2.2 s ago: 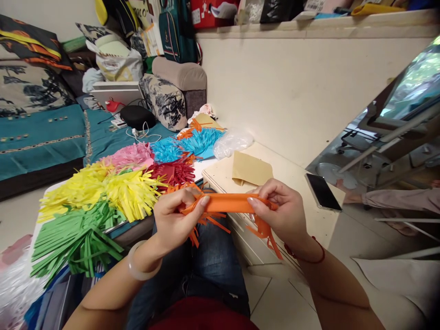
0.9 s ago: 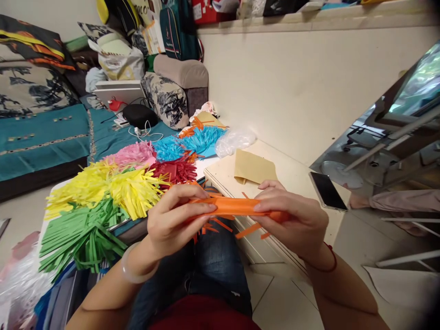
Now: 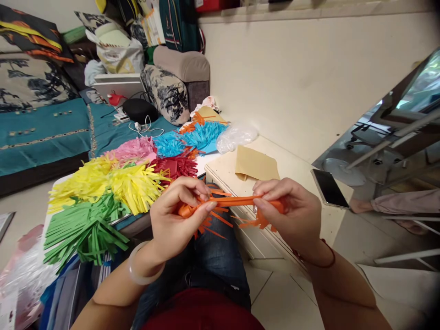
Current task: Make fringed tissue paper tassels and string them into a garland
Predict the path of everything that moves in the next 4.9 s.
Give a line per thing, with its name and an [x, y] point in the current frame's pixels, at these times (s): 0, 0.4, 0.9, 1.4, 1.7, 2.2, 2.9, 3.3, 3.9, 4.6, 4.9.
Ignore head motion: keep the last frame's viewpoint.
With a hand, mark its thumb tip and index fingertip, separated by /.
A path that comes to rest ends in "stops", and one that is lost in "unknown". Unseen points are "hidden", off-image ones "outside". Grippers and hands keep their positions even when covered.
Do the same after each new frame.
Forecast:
orange tissue paper tassel: [232, 201] [233, 201] [235, 209] [230, 207] [229, 206] [229, 199] [236, 193] [235, 199] [227, 205] [205, 177] [195, 177]
left hand: [213, 201]/[199, 211] [213, 202]/[224, 205] [220, 212]/[225, 213] [207, 213]/[212, 217] [213, 213]/[207, 217] [214, 203]/[208, 209] [223, 200]/[234, 198] [219, 198]/[230, 198] [226, 181]/[226, 184] [198, 150]/[201, 158] [195, 154]/[198, 163]
right hand: [256, 199]/[266, 203] [253, 202]/[238, 202] [249, 211]/[245, 212] [243, 217]/[252, 214] [246, 216]/[252, 213] [242, 198]/[251, 204] [238, 188]/[245, 186] [231, 199]/[227, 199] [227, 193]/[220, 197] [223, 135]/[225, 140] unknown

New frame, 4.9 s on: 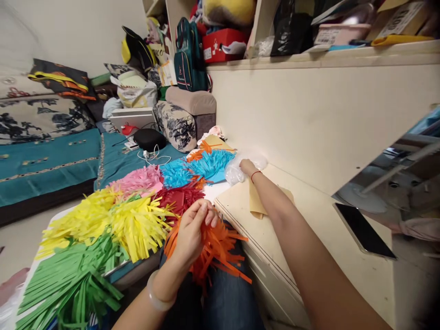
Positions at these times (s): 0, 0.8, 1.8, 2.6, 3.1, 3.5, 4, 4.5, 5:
orange tissue paper tassel: [210, 234] [216, 246] [258, 307] [254, 283] [295, 182] [292, 199] stops
stack of orange fringed tissue sheets: [201, 249] [201, 249] [201, 249] [201, 249] [200, 244] [198, 245] [193, 257] [217, 285] [211, 286]
left hand: [209, 201]/[211, 209] [222, 219]/[225, 219] [243, 258]/[248, 261] [250, 244]/[247, 246] [196, 215]/[195, 209] [190, 229]/[194, 226] [182, 237]/[184, 227] [201, 237]/[196, 243] [202, 246]/[196, 243]

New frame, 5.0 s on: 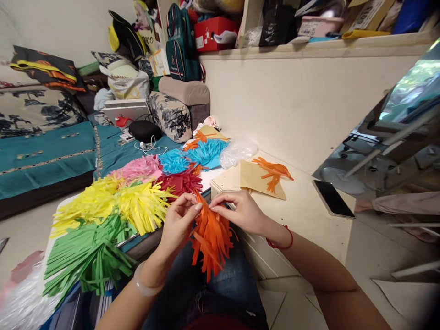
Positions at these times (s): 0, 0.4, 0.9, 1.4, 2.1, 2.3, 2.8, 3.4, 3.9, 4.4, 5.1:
stack of orange fringed tissue sheets: [210, 234] [213, 230] [215, 226] [213, 229] [212, 230] [211, 226] [212, 233] [204, 241] [199, 244] [197, 259] [197, 259]
orange fringed tissue sheet: hidden hidden hidden hidden hidden hidden hidden hidden hidden [207, 190] [231, 193]
left hand: [202, 204]/[197, 204] [202, 206]/[197, 206] [207, 212]/[200, 214] [204, 217]/[199, 220] [202, 216]/[197, 219] [203, 216]/[196, 220] [196, 220]/[188, 221] [189, 222]/[181, 221] [195, 210]/[198, 203] [196, 180]/[196, 180] [220, 196]/[208, 203]
right hand: [213, 207]/[208, 209] [212, 211]/[209, 206] [215, 208]/[210, 211] [216, 212]/[210, 214] [216, 215]/[209, 213] [216, 216]/[210, 213] [223, 208]/[213, 209] [230, 189]/[228, 193] [208, 191]/[210, 194] [219, 156]/[221, 160] [246, 189]/[246, 190]

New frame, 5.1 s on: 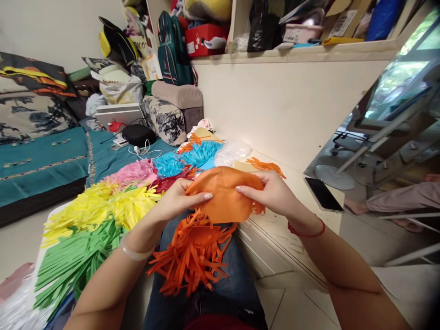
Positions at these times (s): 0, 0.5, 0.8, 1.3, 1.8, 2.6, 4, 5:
orange fringed tissue sheet: [223, 192] [231, 218] [230, 222] [232, 227] [231, 223] [234, 221] [238, 218] [229, 228]
left hand: [213, 196]/[202, 203] [204, 215]/[206, 212] [191, 226]/[193, 224] [230, 224]/[217, 233] [223, 221]/[210, 229] [223, 225]/[212, 236] [219, 216]/[225, 207] [216, 231]/[225, 213]
right hand: [237, 187]/[238, 189] [255, 208]/[252, 217] [260, 210]/[254, 228] [260, 216]/[257, 232] [238, 216]/[236, 216] [248, 219]/[241, 213] [258, 227]/[247, 186] [232, 218]/[243, 227]

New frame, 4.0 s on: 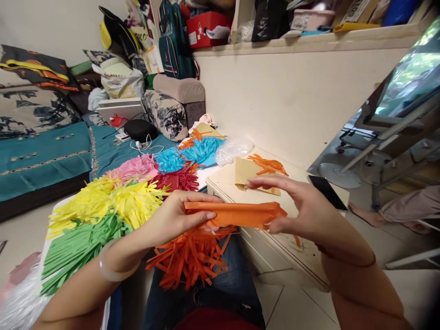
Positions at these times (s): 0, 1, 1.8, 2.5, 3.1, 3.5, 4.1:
orange fringed tissue sheet: [235, 215] [226, 225] [225, 233] [224, 236] [226, 224] [227, 240] [230, 239]
left hand: [216, 213]/[223, 203] [212, 228]/[223, 210] [223, 216]/[208, 232] [224, 222]/[213, 235] [218, 229]/[211, 235] [202, 235]/[210, 228] [193, 241]/[202, 248]
right hand: [256, 224]/[245, 183] [230, 215]/[240, 225] [223, 216]/[240, 228] [226, 218]/[237, 228] [237, 224]/[232, 220] [254, 234]/[244, 241] [269, 232]/[265, 259]

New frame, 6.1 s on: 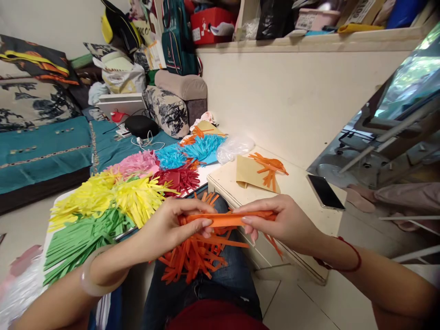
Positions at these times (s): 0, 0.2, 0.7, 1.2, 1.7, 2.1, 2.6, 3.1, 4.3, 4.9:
orange fringed tissue sheet: [227, 220] [230, 225] [232, 235] [234, 224] [224, 221] [228, 224] [231, 222] [234, 230] [238, 225] [240, 235]
left hand: [211, 221]/[214, 223] [206, 224]/[213, 224] [198, 235]/[207, 241] [219, 221]/[208, 220] [211, 217]/[203, 216] [228, 223]/[223, 239] [225, 225]/[226, 226] [219, 226]/[231, 225] [217, 221]/[226, 214] [238, 244]/[242, 246]
right hand: [241, 222]/[230, 215] [252, 226]/[243, 223] [269, 246]/[260, 254] [254, 247]/[233, 223] [237, 224]/[246, 241] [235, 223]/[248, 235] [241, 225]/[228, 221] [256, 233]/[239, 233] [264, 240]/[259, 239] [259, 239]/[258, 240]

